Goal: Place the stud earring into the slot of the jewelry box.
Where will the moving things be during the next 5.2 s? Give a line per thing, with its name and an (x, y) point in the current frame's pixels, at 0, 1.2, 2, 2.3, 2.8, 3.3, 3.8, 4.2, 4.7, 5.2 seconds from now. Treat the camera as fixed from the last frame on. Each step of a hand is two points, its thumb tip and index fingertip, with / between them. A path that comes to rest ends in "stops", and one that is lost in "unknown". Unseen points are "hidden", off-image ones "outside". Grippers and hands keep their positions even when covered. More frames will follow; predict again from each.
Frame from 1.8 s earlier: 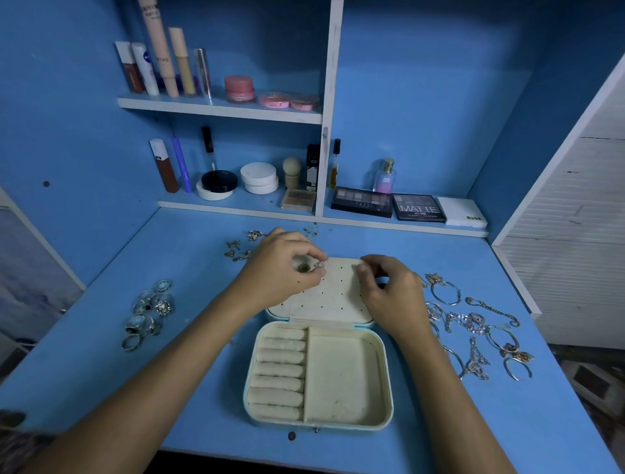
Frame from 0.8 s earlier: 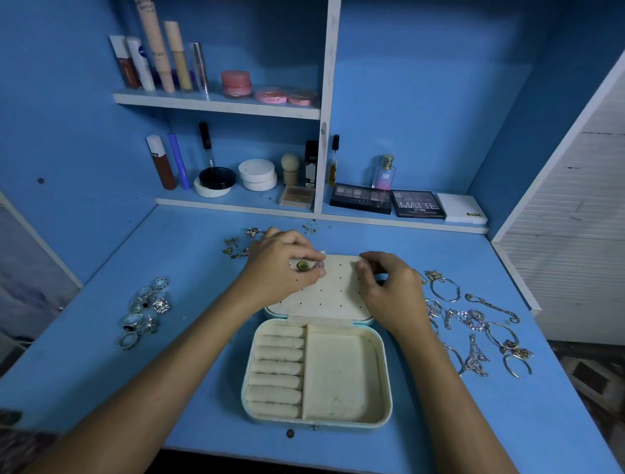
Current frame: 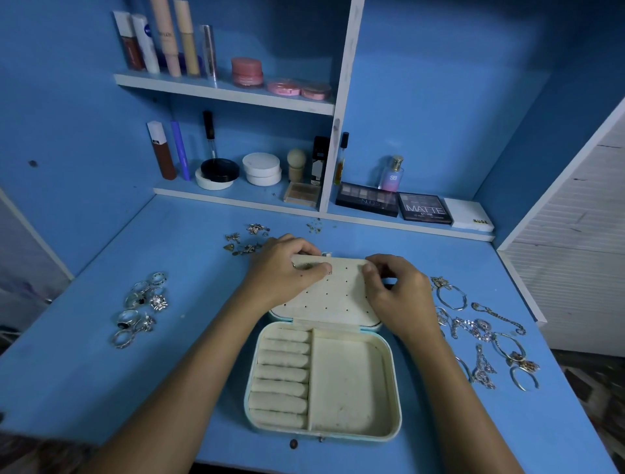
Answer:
jewelry box's cream perforated earring flap: (327, 292) (327, 292) (327, 292) (329, 289) (331, 284) (336, 312) (338, 345) (337, 353) stops
tiny earring back: hidden hidden (323, 229) (342, 223) (362, 228) (350, 243) (343, 269) (339, 272) (337, 298) (330, 330)
left hand: (330, 262)/(321, 255) (329, 264)/(319, 259) (329, 263)/(320, 258) (331, 262)/(320, 254) (332, 257)/(323, 244) (333, 298)/(321, 285) (329, 347)/(322, 345) (327, 355)/(320, 354) (327, 352)/(316, 352) (323, 351)/(315, 352)
right hand: (368, 266)/(365, 266) (321, 228)/(317, 229) (329, 230)/(327, 231) (353, 228)/(344, 229) (367, 231)/(364, 231) (359, 250)/(353, 248) (350, 275)/(344, 275) (350, 275)/(338, 277) (348, 297)/(338, 303) (346, 324)/(324, 331)

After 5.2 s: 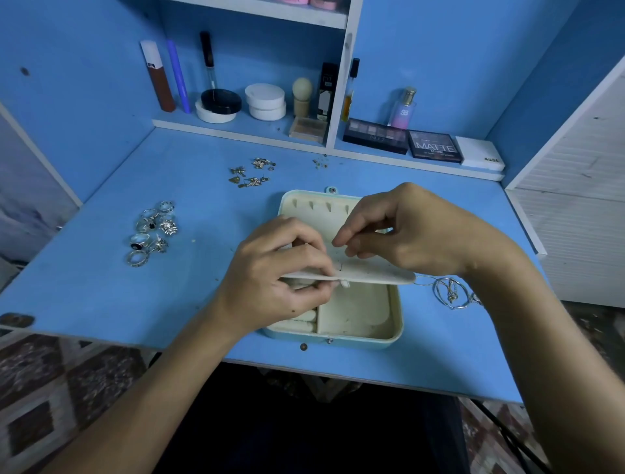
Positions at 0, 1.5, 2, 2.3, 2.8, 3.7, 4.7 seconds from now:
tiny earring back: (340, 244) (343, 238) (343, 244) (345, 250) (341, 259) (339, 262) (338, 265)
right hand: (356, 241)/(335, 244) (354, 235)/(347, 240) (350, 241)/(343, 246) (350, 249)/(341, 235) (346, 257)/(339, 240) (344, 259)/(337, 245) (343, 262)/(331, 249)

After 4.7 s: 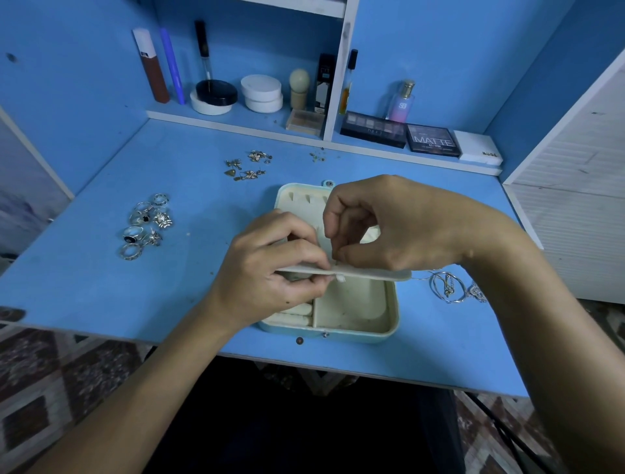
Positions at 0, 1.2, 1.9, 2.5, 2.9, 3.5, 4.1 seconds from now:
jewelry box's cream perforated earring flap: (342, 270) (342, 242) (335, 202) (329, 215) (330, 218) (325, 217) (313, 215)
left hand: (330, 259)/(320, 261) (336, 233)/(323, 227) (318, 198)/(297, 147) (280, 188)/(291, 173) (281, 189)/(290, 177) (285, 201)/(284, 173) (294, 208)/(288, 174)
right hand: (340, 255)/(328, 242) (356, 217)/(359, 208) (366, 165)/(364, 167) (358, 187)/(352, 186) (355, 177)/(348, 180) (262, 156)/(257, 153) (233, 163)/(226, 163)

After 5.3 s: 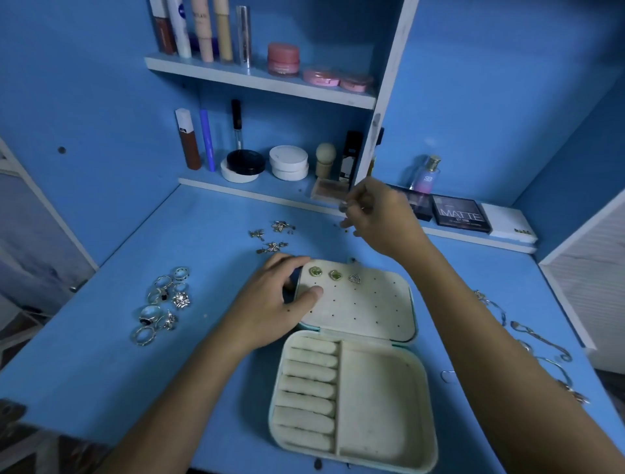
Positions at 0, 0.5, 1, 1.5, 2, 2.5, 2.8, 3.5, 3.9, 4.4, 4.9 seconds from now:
silver triangular stud earring: (344, 206) (409, 242) (420, 270) (426, 275) (405, 278) (391, 278) (389, 276) (385, 272) (380, 272) stops
left hand: (321, 286)/(314, 256) (317, 266)/(313, 266) (311, 254)/(317, 262) (312, 254)/(320, 247) (311, 253)/(319, 238) (309, 255)/(319, 239) (310, 255)/(319, 239) (312, 254)/(320, 239) (315, 245)/(323, 247) (329, 214)/(335, 212) (330, 215)/(339, 215)
right hand: (353, 203)/(351, 206) (419, 234)/(410, 238) (425, 268)/(424, 260) (426, 274)/(434, 259) (403, 282)/(407, 275) (390, 281)/(393, 276) (390, 280)/(392, 275) (389, 267)/(401, 252) (383, 266)/(392, 249) (383, 269)/(386, 254) (380, 269)/(387, 259)

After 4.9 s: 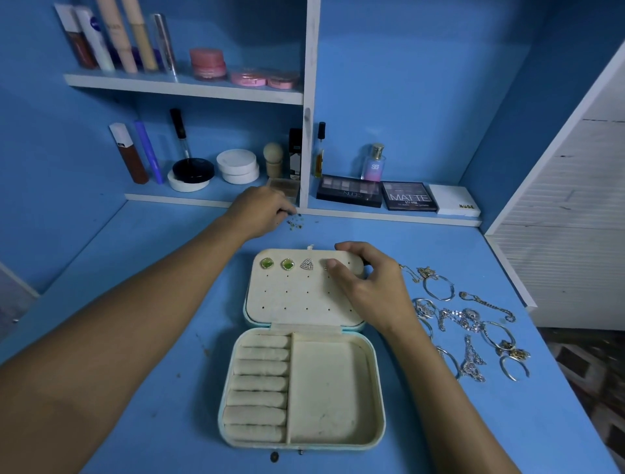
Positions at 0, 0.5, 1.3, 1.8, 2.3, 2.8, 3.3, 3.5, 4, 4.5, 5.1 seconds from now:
jewelry box's cream perforated earring flap: (306, 288) (305, 288) (306, 288) (307, 286) (308, 287) (307, 299) (307, 320) (307, 334) (304, 349) stops
silver triangular stud earring: (325, 264) (325, 264) (326, 263) (327, 262) (332, 265) (335, 282) (336, 326) hidden hidden hidden hidden
tiny earring back: hidden hidden hidden (285, 205) (294, 201) (305, 237) (322, 259) (328, 279) (339, 344) (340, 351) (341, 355)
left hand: (282, 212)/(292, 212) (280, 212)/(285, 213) (283, 206)/(282, 209) (280, 197)/(272, 202) (293, 197)/(293, 201) (306, 237)/(308, 238) (318, 261)/(318, 261) (326, 277)/(327, 283) (335, 339)/(342, 342) (339, 348)/(340, 352) (340, 352)/(341, 355)
right hand: (327, 258)/(334, 248) (327, 258)/(334, 247) (326, 257)/(334, 245) (329, 256)/(336, 245) (333, 260)/(344, 244) (335, 279)/(353, 265) (342, 330)/(363, 315) (343, 339)/(361, 328) (345, 351)/(361, 349) stops

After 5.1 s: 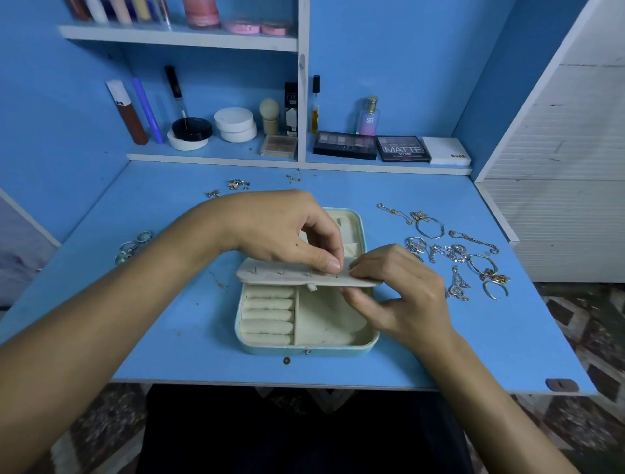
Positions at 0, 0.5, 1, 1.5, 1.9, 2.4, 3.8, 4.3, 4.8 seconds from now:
jewelry box's cream perforated earring flap: (308, 275) (308, 275) (307, 276) (307, 276) (307, 276) (306, 279) (308, 228) stops
left hand: (340, 267)/(341, 271) (342, 271)/(345, 274) (340, 272)/(340, 277) (336, 271)/(339, 275) (334, 276)/(336, 280) (331, 277)/(335, 281) (260, 202)/(267, 204) (260, 208)/(266, 206) (260, 210)/(265, 204)
right hand: (345, 273)/(356, 270) (346, 274)/(356, 271) (346, 274)/(357, 273) (347, 274)/(357, 274) (347, 274)/(357, 273) (346, 276)/(357, 273) (359, 208)/(346, 190) (355, 212)/(347, 196) (324, 176)/(316, 173)

